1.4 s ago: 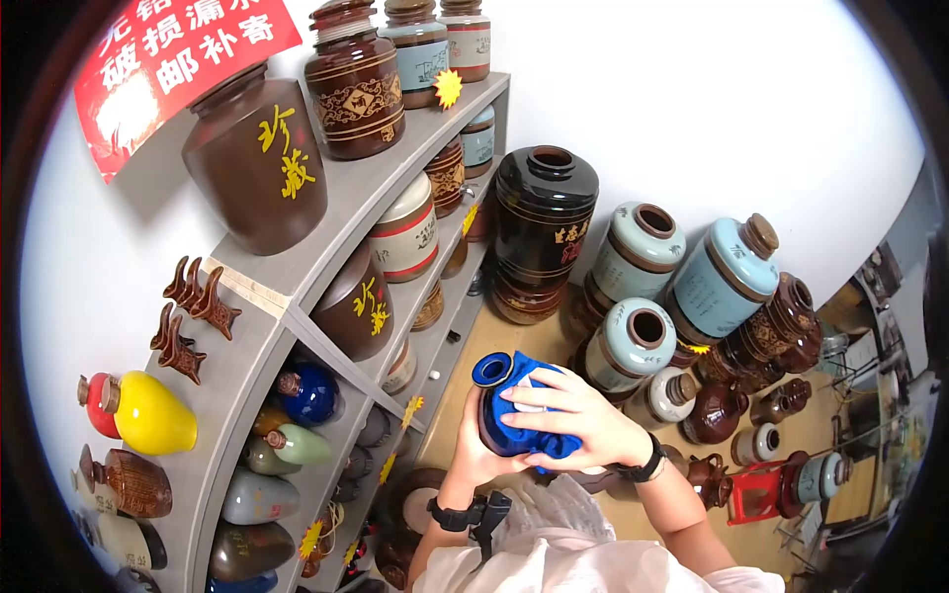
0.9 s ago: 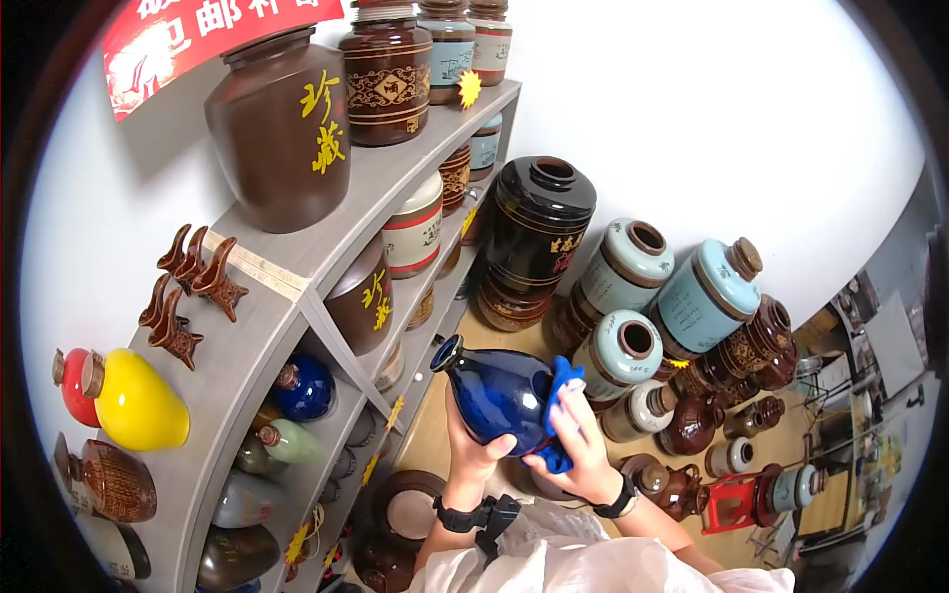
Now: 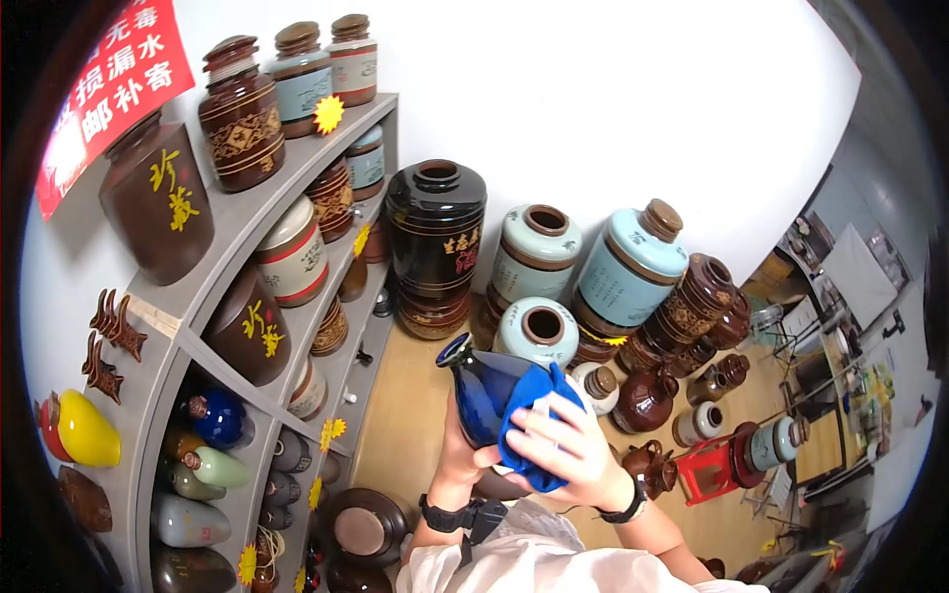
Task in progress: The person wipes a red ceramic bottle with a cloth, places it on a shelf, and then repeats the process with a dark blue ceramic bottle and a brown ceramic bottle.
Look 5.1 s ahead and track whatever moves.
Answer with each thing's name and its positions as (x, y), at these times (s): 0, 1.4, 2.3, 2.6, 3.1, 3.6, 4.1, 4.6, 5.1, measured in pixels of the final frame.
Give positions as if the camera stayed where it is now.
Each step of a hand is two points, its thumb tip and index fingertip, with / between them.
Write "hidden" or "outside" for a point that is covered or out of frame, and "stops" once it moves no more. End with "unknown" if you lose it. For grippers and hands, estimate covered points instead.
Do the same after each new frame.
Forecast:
small dark blue open-neck ceramic bottle: (489, 397) (656, 421) (570, 412) (578, 435) (581, 441) (573, 421) (565, 421) (548, 421) (557, 430)
blue cloth: (534, 423) (694, 419) (637, 442) (639, 448) (644, 443) (615, 465) (608, 460) (602, 442) (616, 437)
left hand: (504, 452)/(480, 371) (669, 460)/(643, 383) (565, 455)/(549, 394) (595, 487)/(568, 401) (586, 486)/(547, 401) (572, 471)/(524, 381) (567, 453)/(520, 383) (570, 476)/(528, 380) (571, 475)/(529, 385)
right hand: (516, 472)/(507, 438) (679, 455)/(686, 424) (595, 480)/(628, 446) (608, 496)/(623, 452) (622, 476)/(623, 398) (606, 477)/(607, 398) (556, 481)/(621, 424) (578, 492)/(582, 453) (591, 474)/(595, 410)

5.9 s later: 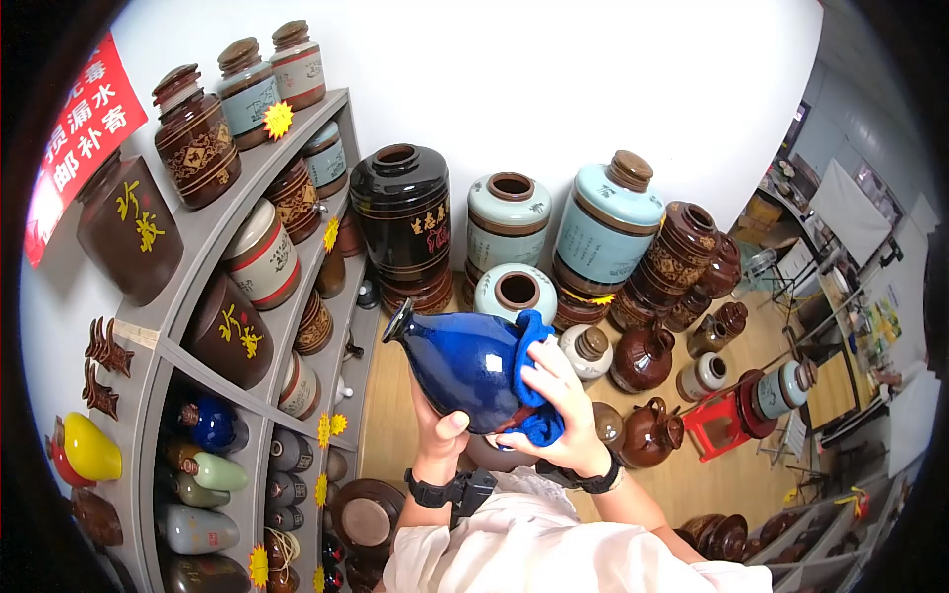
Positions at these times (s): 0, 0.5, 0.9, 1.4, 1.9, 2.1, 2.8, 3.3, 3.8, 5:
small dark blue open-neck ceramic bottle: (467, 368) (485, 382) (488, 375) (479, 389) (501, 398) (494, 398) (496, 381) (468, 377) (490, 376) (487, 397)
blue cloth: (534, 382) (562, 389) (555, 391) (523, 388) (565, 386) (562, 405) (564, 397) (529, 391) (557, 399) (539, 398)
left hand: (461, 412)/(433, 340) (465, 428)/(447, 356) (479, 427)/(453, 346) (513, 442)/(470, 350) (510, 451)/(464, 355) (492, 452)/(450, 354) (488, 416)/(453, 345) (475, 403)/(442, 349) (475, 413)/(451, 343) (516, 449)/(475, 352)
right hand: (498, 439)/(518, 370) (548, 418)/(540, 336) (525, 430)/(549, 364) (510, 443)/(498, 405) (550, 417)/(536, 357) (562, 418)/(532, 352) (538, 432)/(553, 351) (510, 445)/(511, 406) (520, 447)/(547, 339) (532, 433)/(516, 382)

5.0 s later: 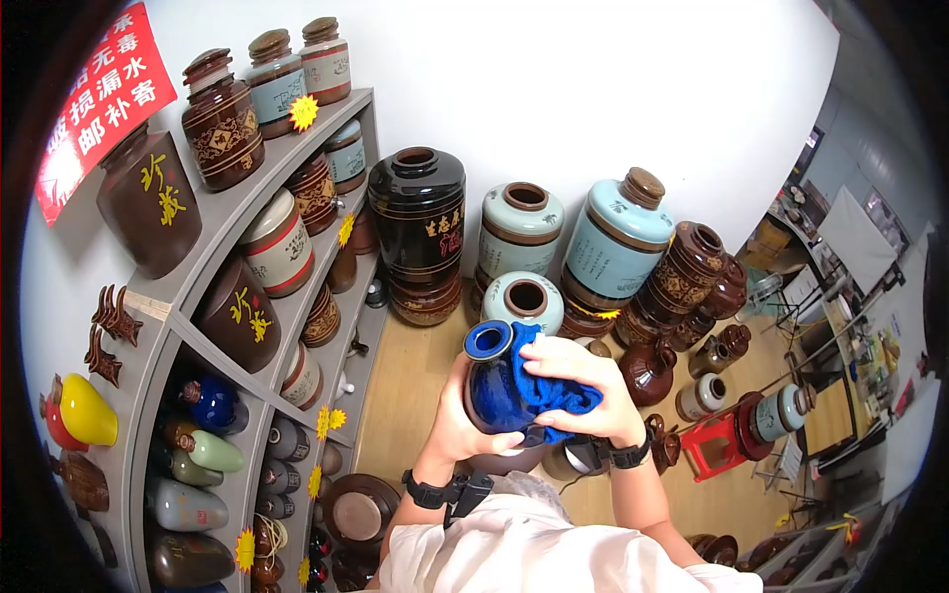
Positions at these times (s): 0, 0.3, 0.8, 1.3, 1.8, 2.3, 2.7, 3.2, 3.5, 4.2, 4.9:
small dark blue open-neck ceramic bottle: (497, 385) (502, 380) (500, 374) (515, 356) (487, 370) (480, 384) (485, 386) (475, 381) (471, 380) (474, 384) (472, 402)
blue cloth: (549, 385) (560, 381) (560, 400) (576, 385) (545, 397) (522, 387) (539, 386) (526, 395) (523, 388) (524, 402) (501, 417)
left hand: (521, 437)/(488, 342) (512, 427)/(479, 343) (487, 419)/(464, 342) (481, 396)/(467, 338) (482, 407)/(466, 344) (505, 432)/(475, 344) (489, 425)/(454, 341) (471, 417)/(449, 340) (457, 417)/(443, 346) (442, 368)/(436, 340) (463, 396)/(472, 360)
right hand: (539, 420)/(528, 368) (537, 422)/(533, 348) (534, 440)/(541, 341) (524, 433)/(574, 334) (501, 439)/(545, 375) (516, 425)/(501, 388) (518, 425)/(514, 345) (498, 446)/(509, 362) (494, 438)/(507, 349) (482, 442)/(523, 375) (494, 457)/(477, 400)

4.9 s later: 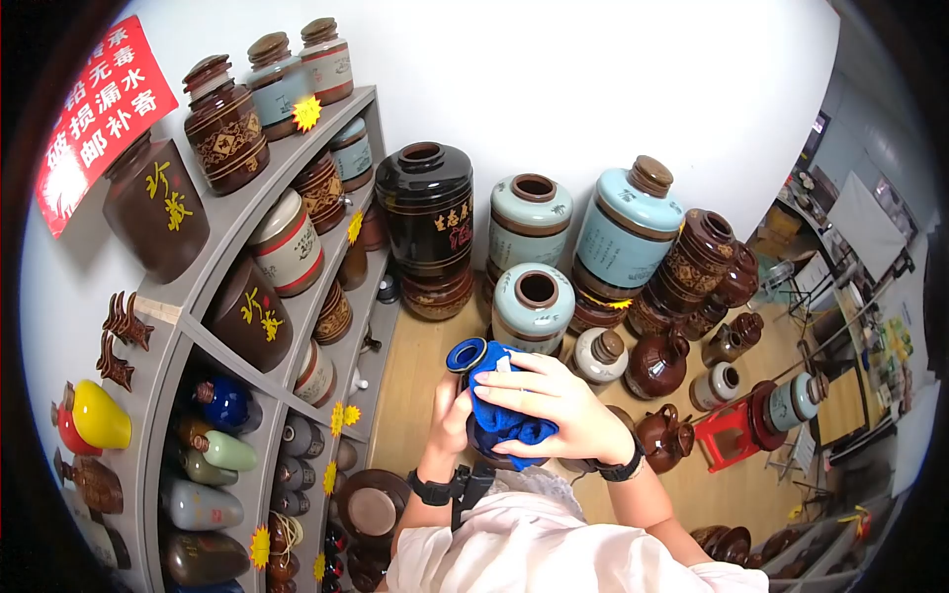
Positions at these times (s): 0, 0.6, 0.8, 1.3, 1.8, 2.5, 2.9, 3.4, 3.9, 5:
small dark blue open-neck ceramic bottle: (480, 394) (489, 381) (499, 376) (511, 384) (502, 387) (499, 401) (482, 381) (479, 383) (468, 388) (393, 404)
blue cloth: (509, 409) (550, 385) (547, 413) (557, 396) (537, 385) (545, 385) (550, 391) (531, 397) (519, 405) (440, 447)
left hand: (471, 389)/(480, 353) (437, 366)/(459, 337) (445, 357)/(471, 333) (471, 342)/(462, 352) (480, 362)/(466, 359) (456, 357)/(457, 359) (436, 364)/(445, 363) (449, 378)/(466, 367) (441, 379)/(462, 367) (346, 376)/(348, 377)
right hand: (502, 450)/(483, 393) (532, 403)/(531, 343) (545, 393)/(529, 357) (539, 423)/(548, 354) (529, 437)/(522, 388) (546, 374)/(529, 367) (547, 386)/(546, 370) (518, 409)/(528, 370) (526, 433)/(510, 400) (431, 438)/(425, 403)

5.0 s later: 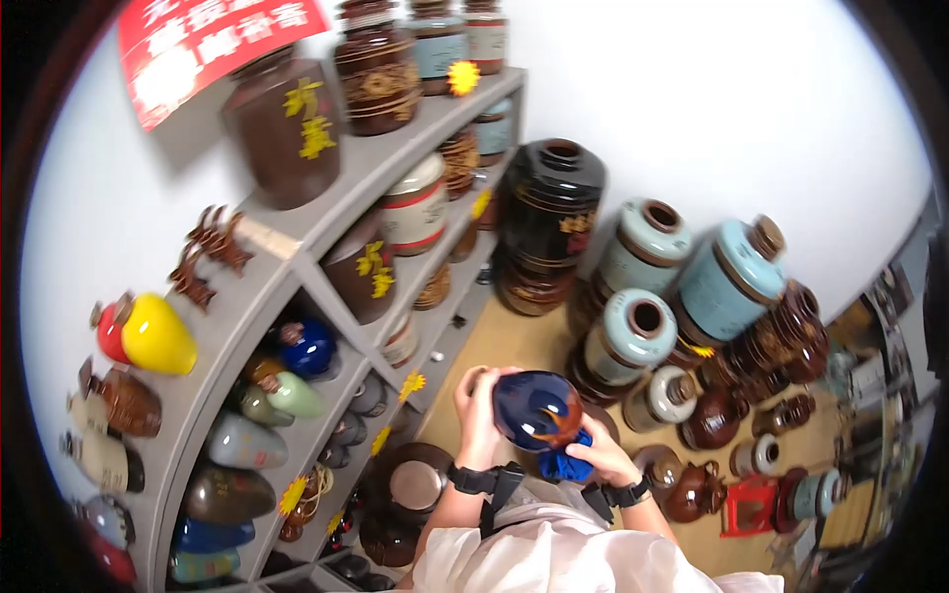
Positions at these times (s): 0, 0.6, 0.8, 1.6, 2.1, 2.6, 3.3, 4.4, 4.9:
small dark blue open-neck ceramic bottle: (534, 409) (458, 421) (454, 436) (390, 537) outside hidden hidden hidden hidden
blue cloth: (565, 460) (505, 449) (514, 451) (428, 463) (276, 396) (248, 385) (243, 384) (251, 377) (242, 380)
left hand: (493, 370)/(494, 371) (406, 442)/(378, 431) (415, 462)/(386, 455) (401, 544)/(374, 553) unknown
right hand: (562, 450)/(558, 413) (489, 427)/(476, 427) (486, 432)/(473, 440) (417, 471)/(386, 460) (267, 398)/(233, 339) (242, 377)/(220, 332) (233, 378)/(229, 331) (245, 375)/(237, 320) (237, 381)/(230, 324)

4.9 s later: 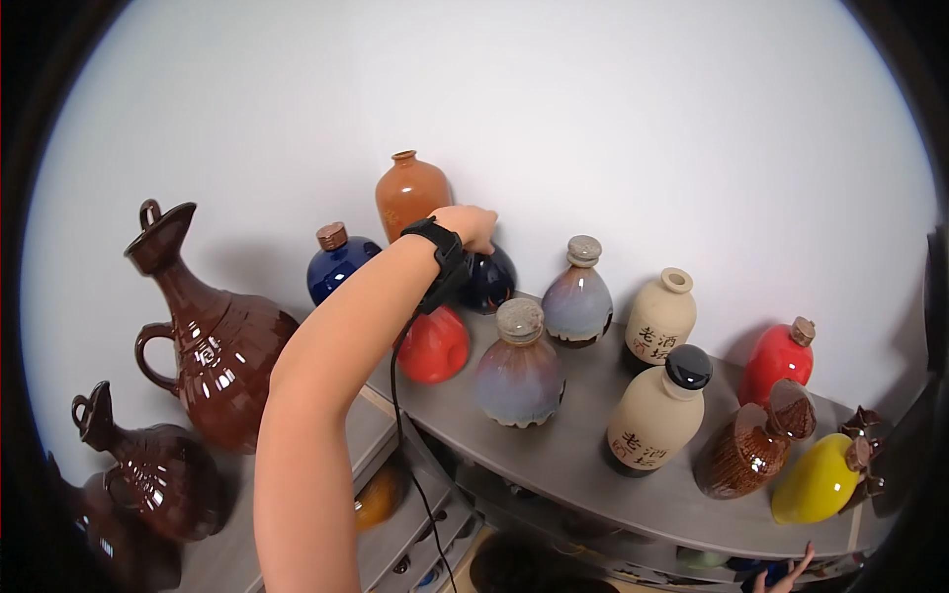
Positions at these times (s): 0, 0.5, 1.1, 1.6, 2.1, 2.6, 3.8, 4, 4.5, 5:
blue cloth: (765, 572) (761, 572) (763, 571) (760, 575) (759, 579) (768, 577) outside hidden hidden hidden
large dark blue ceramic bottle with brown cap: (340, 270) (340, 270) (358, 287) (358, 289) (342, 254) (292, 218) hidden hidden outside outside
left hand: (487, 252)/(484, 226) (352, 218)/(324, 218) (349, 239)/(329, 237) (347, 237)/(336, 237) (325, 192)/(315, 197) (264, 123)/(234, 144) unknown
right hand: (765, 570)/(814, 546) (766, 572)/(817, 545) (767, 571)/(817, 545) (767, 572)/(816, 545) (766, 573)/(818, 547) (767, 579)/(814, 545) outside unknown

